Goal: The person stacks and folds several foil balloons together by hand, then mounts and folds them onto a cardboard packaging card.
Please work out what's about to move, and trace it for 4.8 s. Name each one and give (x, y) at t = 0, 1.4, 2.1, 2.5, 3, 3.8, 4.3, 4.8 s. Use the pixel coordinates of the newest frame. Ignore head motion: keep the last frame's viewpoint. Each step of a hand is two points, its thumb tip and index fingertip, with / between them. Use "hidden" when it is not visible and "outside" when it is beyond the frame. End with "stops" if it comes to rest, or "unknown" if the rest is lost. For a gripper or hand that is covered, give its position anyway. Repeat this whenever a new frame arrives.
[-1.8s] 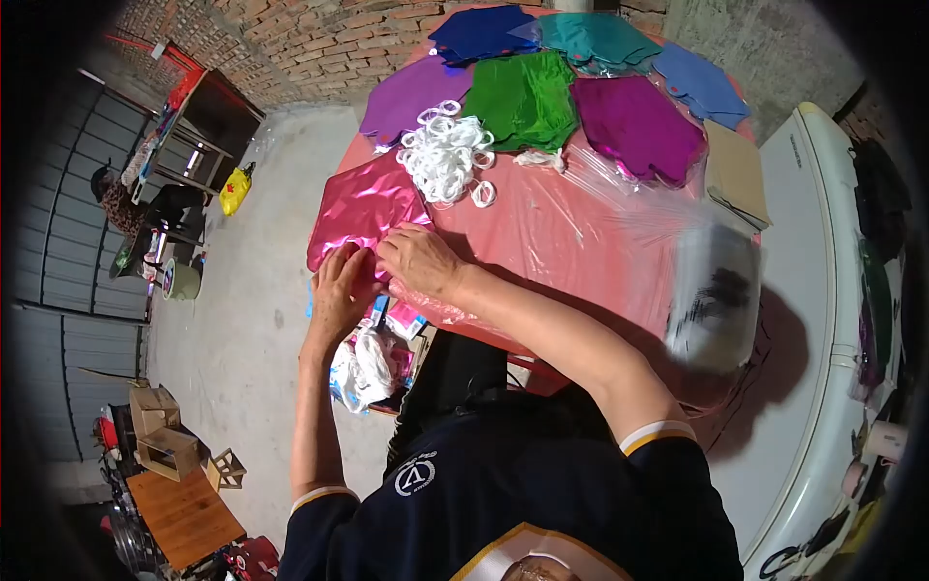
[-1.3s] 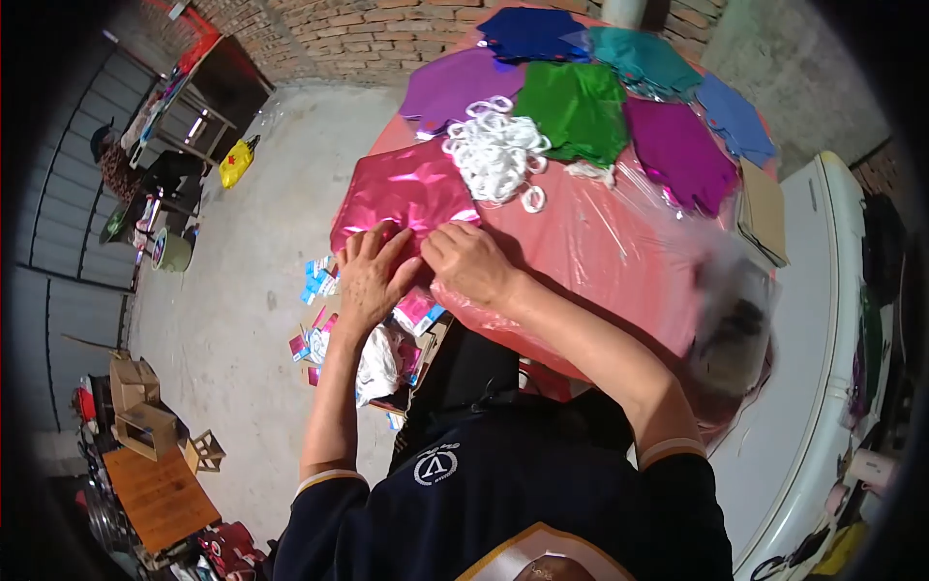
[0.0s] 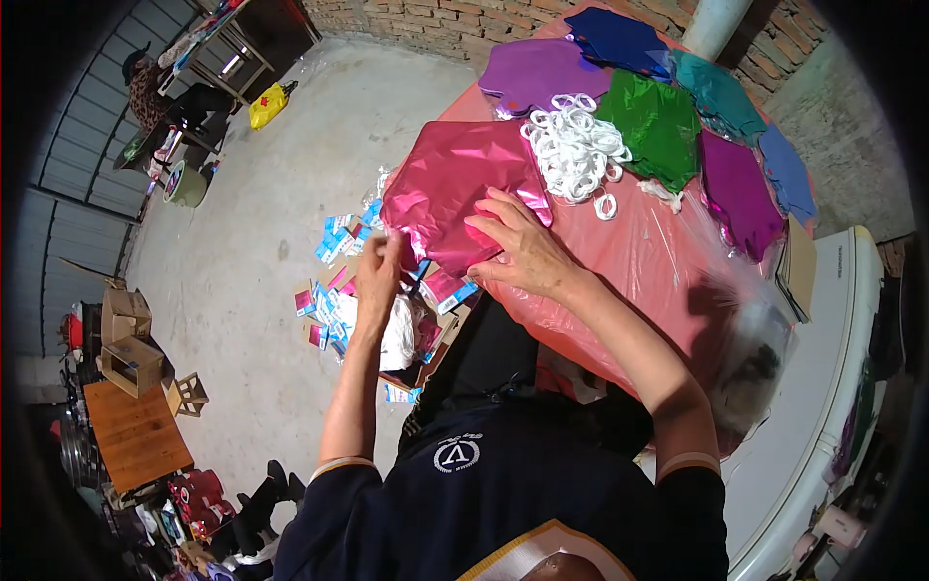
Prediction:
pink foil balloon: (457, 186) (467, 170) (463, 178) (471, 161) (516, 101) (636, 314) (633, 308) (650, 295)
left hand: (395, 231)/(398, 241) (403, 214)/(421, 241) (409, 222)/(414, 242) (460, 217)/(458, 200) (476, 211)/(454, 169) (584, 276)/(586, 242) (604, 335)/(623, 296) (625, 320)/(647, 284)
right hand: (476, 272)/(470, 221) (453, 218)/(468, 218) (483, 184)/(488, 190) (472, 186)/(490, 182) (552, 88)/(560, 103) (613, 398)/(620, 364) (674, 249)/(680, 243) (715, 258)/(717, 256)

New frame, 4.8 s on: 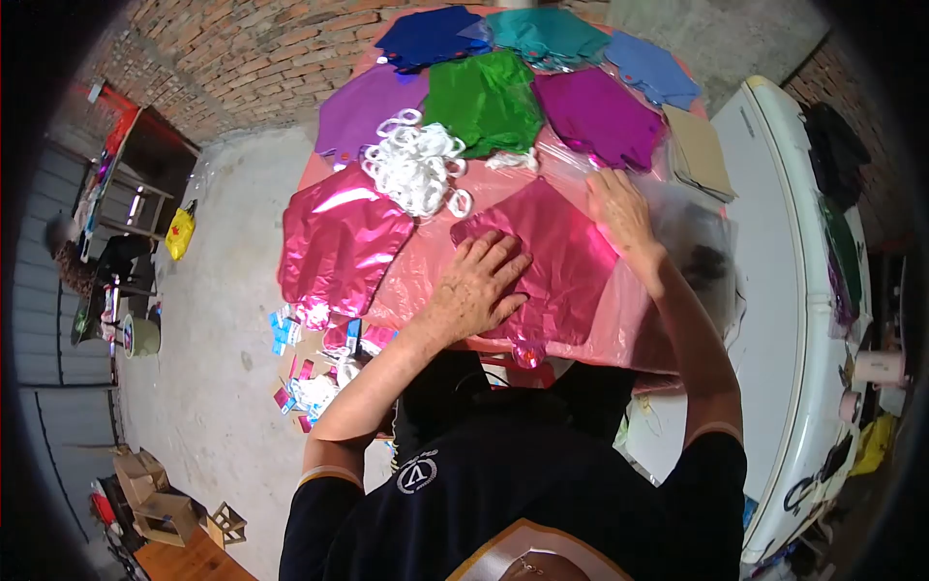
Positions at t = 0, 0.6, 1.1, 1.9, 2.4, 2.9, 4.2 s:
pink foil balloon: (540, 261) (520, 274) stops
left hand: (523, 298)/(527, 254) (350, 166)/(340, 140) (361, 151)/(355, 134) (360, 142)/(357, 143) (339, 131)/(339, 131) (323, 156)/(323, 153) (357, 123)/(354, 114)
right hand: (594, 192)/(595, 188) (483, 134)/(482, 121) (395, 141)/(401, 126) (374, 130)/(375, 118) (386, 144)/(389, 134) (377, 142)/(374, 141) (371, 102)/(380, 99)

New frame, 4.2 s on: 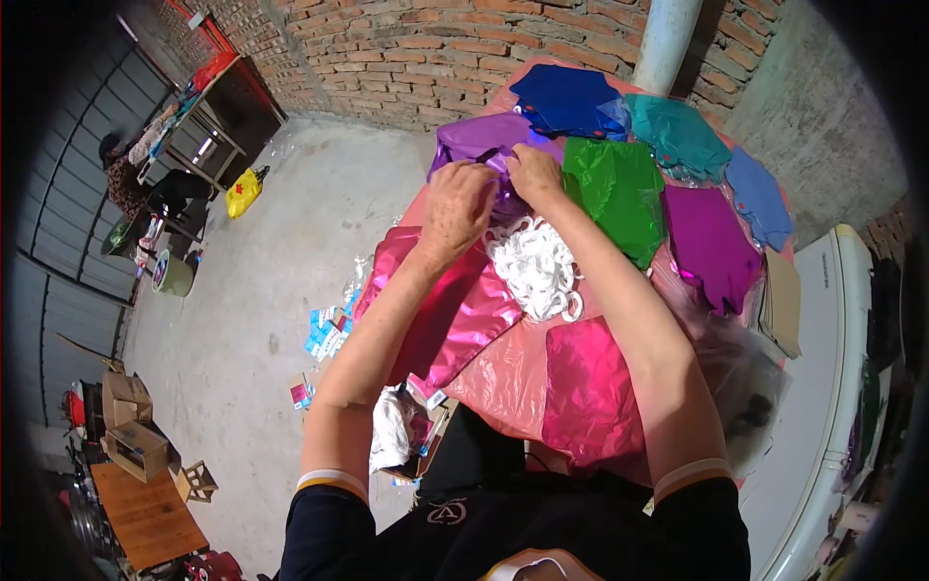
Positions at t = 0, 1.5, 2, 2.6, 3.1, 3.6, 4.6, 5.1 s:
light purple foil balloon: (491, 150) (650, 408) (670, 402) stops
green foil balloon: (615, 192) (615, 192) (617, 187) (619, 184) (622, 179) (622, 180) (737, 217) (652, 410)
left hand: (494, 186)/(493, 174) (598, 245)/(600, 228) (603, 234)/(601, 231) (608, 219)/(598, 202) (608, 217)/(601, 202) (616, 226)/(611, 223) (617, 227)/(611, 197) (619, 357)/(613, 319)
right hand: (502, 157)/(511, 156) (608, 476)/(618, 417) (626, 242)/(628, 239) (625, 228)/(650, 237) (616, 214)/(628, 215) (613, 205)/(628, 216) (737, 311)/(733, 286) (595, 468)/(591, 457)

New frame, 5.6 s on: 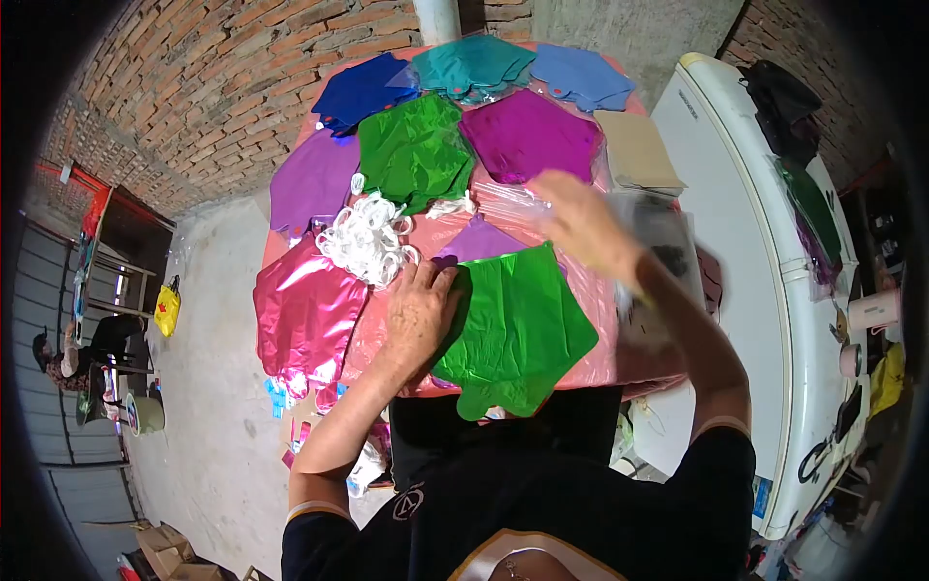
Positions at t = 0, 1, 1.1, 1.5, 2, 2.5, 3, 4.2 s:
magenta foil balloon: (530, 137) (533, 126) (534, 125) (532, 122) (522, 128) (515, 18) (425, 242) (484, 282)
left hand: (452, 295)/(452, 269) (533, 192)/(522, 155) (536, 190)/(523, 155) (541, 190)/(524, 163) (544, 195)/(526, 167) (540, 162)/(515, 132) (420, 271)/(440, 263) (463, 295)/(474, 307)
right hand: (537, 225)/(530, 187) (536, 165)/(555, 168) (539, 164)/(558, 168) (529, 157)/(542, 156) (531, 115)/(539, 122) (550, 3)/(569, 9) (475, 369)/(454, 327) (516, 287)/(506, 276)

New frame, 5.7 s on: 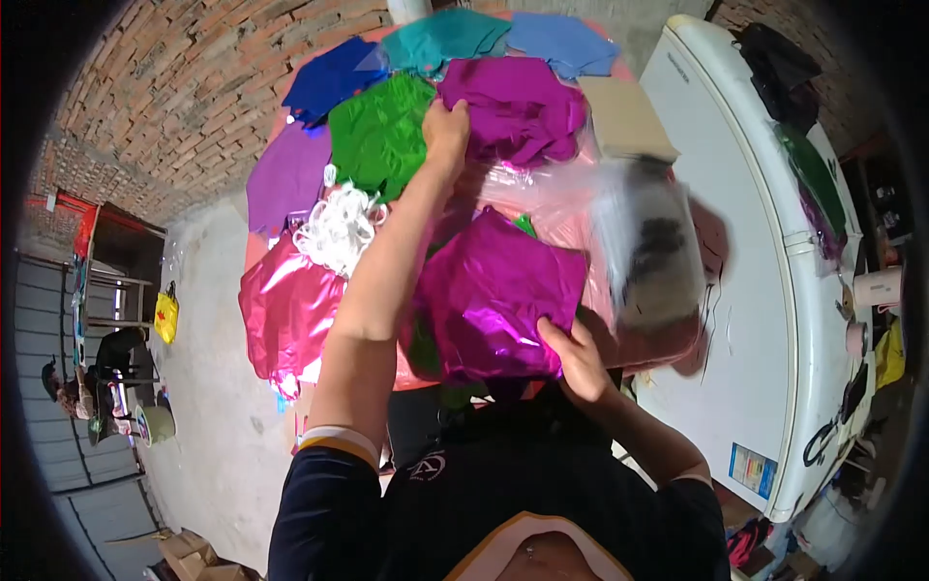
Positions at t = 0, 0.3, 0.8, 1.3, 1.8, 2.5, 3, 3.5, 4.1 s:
magenta foil balloon: (502, 298) (498, 295) (483, 304) stops
magenta foil balloon: (511, 105) (507, 112) (491, 98) stops
dark blue foil balloon: (334, 77) (334, 77) (334, 77) (334, 77) (333, 77) (339, 78) (334, 70) (326, 48) (368, 85)
left hand: (464, 99)/(453, 100) (465, 107)/(432, 106) (341, 122)/(331, 111) (368, 81)/(355, 80) (350, 89)/(350, 92) (337, 91)/(336, 94) (324, 78)/(313, 88) (314, 99)/(307, 92) (326, 160)/(305, 158)
right hand: (543, 321)/(530, 307) (546, 323)/(534, 296) (589, 366)/(587, 345) (583, 329)/(579, 315) (582, 329)/(580, 314) (595, 315)/(595, 306) (426, 150)/(410, 130) (311, 60)/(318, 66) (307, 66)/(328, 75)

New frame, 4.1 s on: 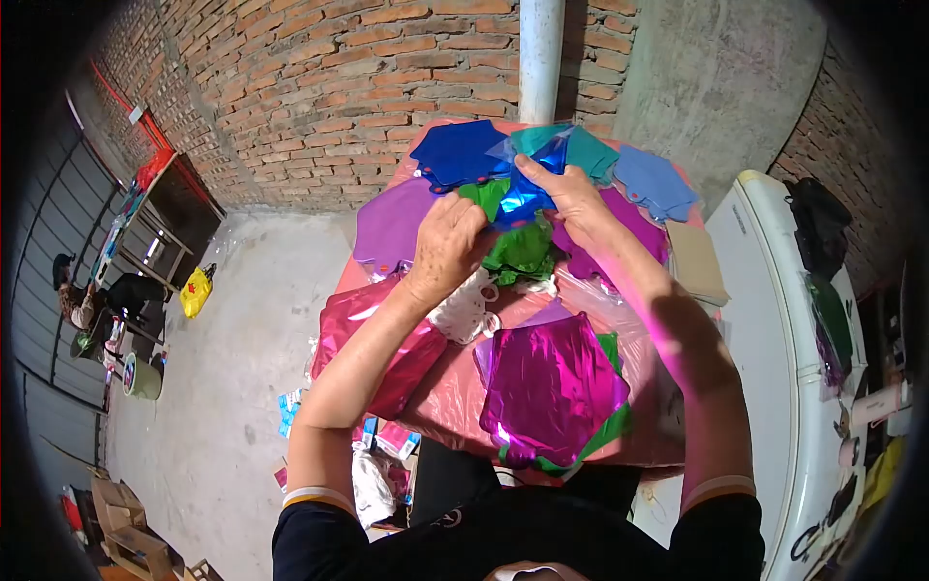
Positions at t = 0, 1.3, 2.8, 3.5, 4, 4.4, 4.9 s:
dark blue foil balloon: (528, 182) (561, 213) (566, 299) (570, 299) (569, 300) (561, 292) (578, 308)
left hand: (492, 233)/(480, 224) (526, 198)/(522, 198) (580, 242)/(576, 233) (580, 245)/(575, 242) (587, 239)/(581, 230) (572, 223)/(575, 229) (574, 235)/(566, 262)
right hand: (514, 150)/(516, 163) (569, 234)/(582, 209) (592, 228)/(580, 224) (618, 229)/(600, 221) (601, 244)/(626, 245) (600, 247)/(628, 246) (641, 220)/(635, 261)

